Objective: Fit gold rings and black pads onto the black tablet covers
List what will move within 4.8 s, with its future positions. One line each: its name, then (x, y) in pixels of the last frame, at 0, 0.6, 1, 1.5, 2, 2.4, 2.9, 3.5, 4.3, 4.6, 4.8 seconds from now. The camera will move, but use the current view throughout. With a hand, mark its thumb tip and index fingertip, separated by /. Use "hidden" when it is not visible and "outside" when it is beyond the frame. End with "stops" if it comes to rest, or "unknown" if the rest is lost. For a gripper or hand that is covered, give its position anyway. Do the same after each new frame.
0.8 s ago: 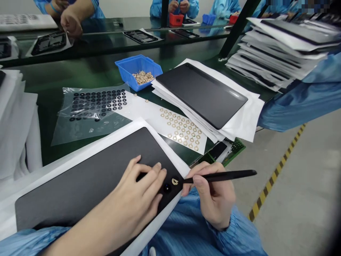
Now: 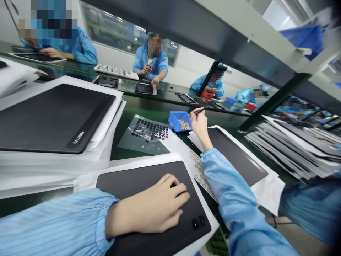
black tweezers: (198, 112) (150, 131) (156, 125) (154, 131) (153, 133) stops
left hand: (183, 212)/(190, 202) (150, 144)/(143, 154) (150, 133)/(148, 144) (150, 132)/(150, 135) stops
right hand: (192, 111)/(192, 110) (144, 134)/(149, 135) (148, 128)/(149, 129) (149, 132)/(150, 134) (146, 134)/(149, 136) (146, 135)/(149, 136) (146, 135)/(148, 135) stops

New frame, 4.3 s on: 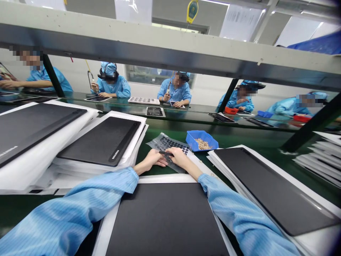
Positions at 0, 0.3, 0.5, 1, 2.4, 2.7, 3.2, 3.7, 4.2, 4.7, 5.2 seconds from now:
black tweezers: (167, 154) (168, 154) (169, 153) (206, 168) outside outside outside outside outside outside outside
small black ring pad: hidden hidden hidden (195, 183) outside outside hidden hidden hidden outside outside
left hand: (168, 152)/(168, 154) (168, 152)/(168, 154) (168, 152)/(168, 153) (167, 165)/(159, 166) (197, 251)/outside (192, 247)/outside (195, 252)/outside (194, 251)/outside (191, 249)/outside (195, 249)/outside (194, 253)/outside
right hand: (164, 155)/(164, 153) (164, 155)/(164, 153) (164, 153)/(165, 153) (196, 178)/(197, 181) outside outside outside outside (237, 255)/outside (240, 255)/outside outside

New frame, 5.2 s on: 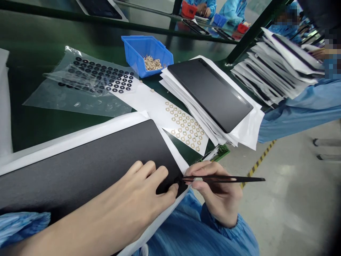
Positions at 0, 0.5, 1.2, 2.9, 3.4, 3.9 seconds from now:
black tweezers: (223, 179) (242, 164) (127, 89) (159, 66) (158, 57) (184, 50)
black tablet cover on white foam sheet: (91, 186) (91, 186) (91, 186) (125, 174) hidden hidden
left hand: (149, 194)/(175, 187) (161, 194)/(162, 196) (163, 199)/(157, 196) (110, 124)/(106, 139) unknown
right hand: (190, 181)/(194, 177) (215, 162)/(213, 165) (113, 98)/(120, 99) (138, 72)/(158, 97) (131, 64)/(148, 85) (163, 31)/(157, 76)

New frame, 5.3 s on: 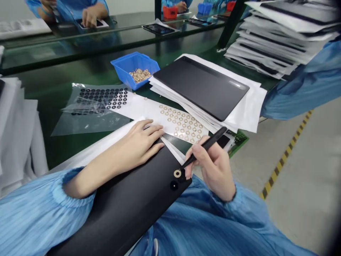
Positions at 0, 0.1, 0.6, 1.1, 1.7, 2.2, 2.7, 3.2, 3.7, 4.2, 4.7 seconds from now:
black tweezers: (204, 147) (209, 158) (215, 162) (217, 162) (228, 171) (227, 175) (213, 75) (130, 36) (96, 72) (99, 100) (100, 98)
small gold ring: (177, 174) (180, 180) (182, 179) (181, 179) (182, 177) (181, 178) (170, 111) hidden hidden hidden hidden
left hand: (165, 145)/(166, 135) (164, 159)/(169, 147) (166, 199)/(182, 189) (165, 197)/(183, 187) (175, 199)/(183, 178) (171, 194)/(180, 180) (167, 190)/(172, 175) (169, 193)/(166, 181) (105, 125)/(107, 126) (99, 127)/(97, 139) (101, 126)/(98, 137)
right hand: (195, 144)/(195, 154) (201, 154)/(200, 163) (203, 159)/(202, 168) (201, 159)/(203, 169) (207, 168)/(206, 169) (200, 173)/(203, 176) (184, 80)/(183, 90) (126, 45)/(127, 50) (97, 81)/(101, 84) (92, 110)/(102, 110) (93, 106)/(94, 103)

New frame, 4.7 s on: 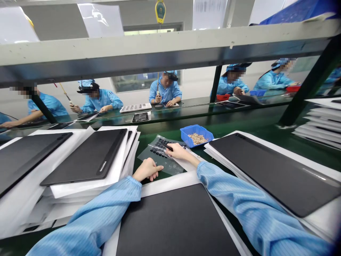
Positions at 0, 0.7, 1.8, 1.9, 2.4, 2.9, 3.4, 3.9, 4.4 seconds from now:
black tweezers: (169, 147) (173, 143) (170, 148) (170, 148) (173, 145) (170, 149) (184, 146) (256, 251) (258, 255)
clear plastic sheet of black pads: (163, 154) (165, 147) (168, 149) (169, 149) (167, 150) stops
left hand: (163, 166)/(158, 173) (167, 149)/(167, 152) (167, 151)/(166, 153) (167, 152)/(166, 153) (157, 149)/(154, 146) (155, 145)/(151, 144) (197, 232)/(206, 239) (210, 249)/outside (210, 248)/outside
right hand: (164, 151)/(164, 149) (166, 147)/(167, 147) (165, 151)/(166, 150) (165, 150)/(166, 149) (167, 151)/(168, 151) (165, 152)/(166, 152) (179, 156)/(185, 159) outside outside

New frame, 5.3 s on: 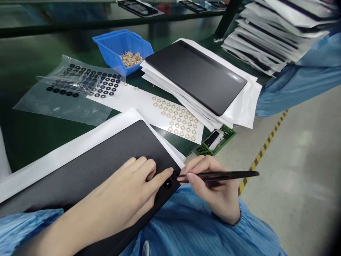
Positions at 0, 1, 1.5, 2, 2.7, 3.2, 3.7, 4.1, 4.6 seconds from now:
black tweezers: (218, 176) (219, 179) (224, 191) (221, 182) (220, 177) (221, 183) (172, 84) (102, 89) (125, 101)
left hand: (152, 185)/(171, 172) (153, 185)/(172, 170) (154, 185)/(171, 170) (153, 185)/(171, 169) (152, 184)/(170, 170) (152, 183)/(171, 170) (158, 187)/(172, 175) (161, 192)/(170, 175) (110, 129)/(108, 117)
right hand: (186, 174)/(190, 177) (184, 175)/(193, 181) (184, 175)/(190, 181) (182, 174)/(191, 182) (186, 173)/(192, 177) (178, 181)/(185, 180) (137, 95)/(148, 101) (89, 104)/(100, 104) (123, 112)/(138, 114)

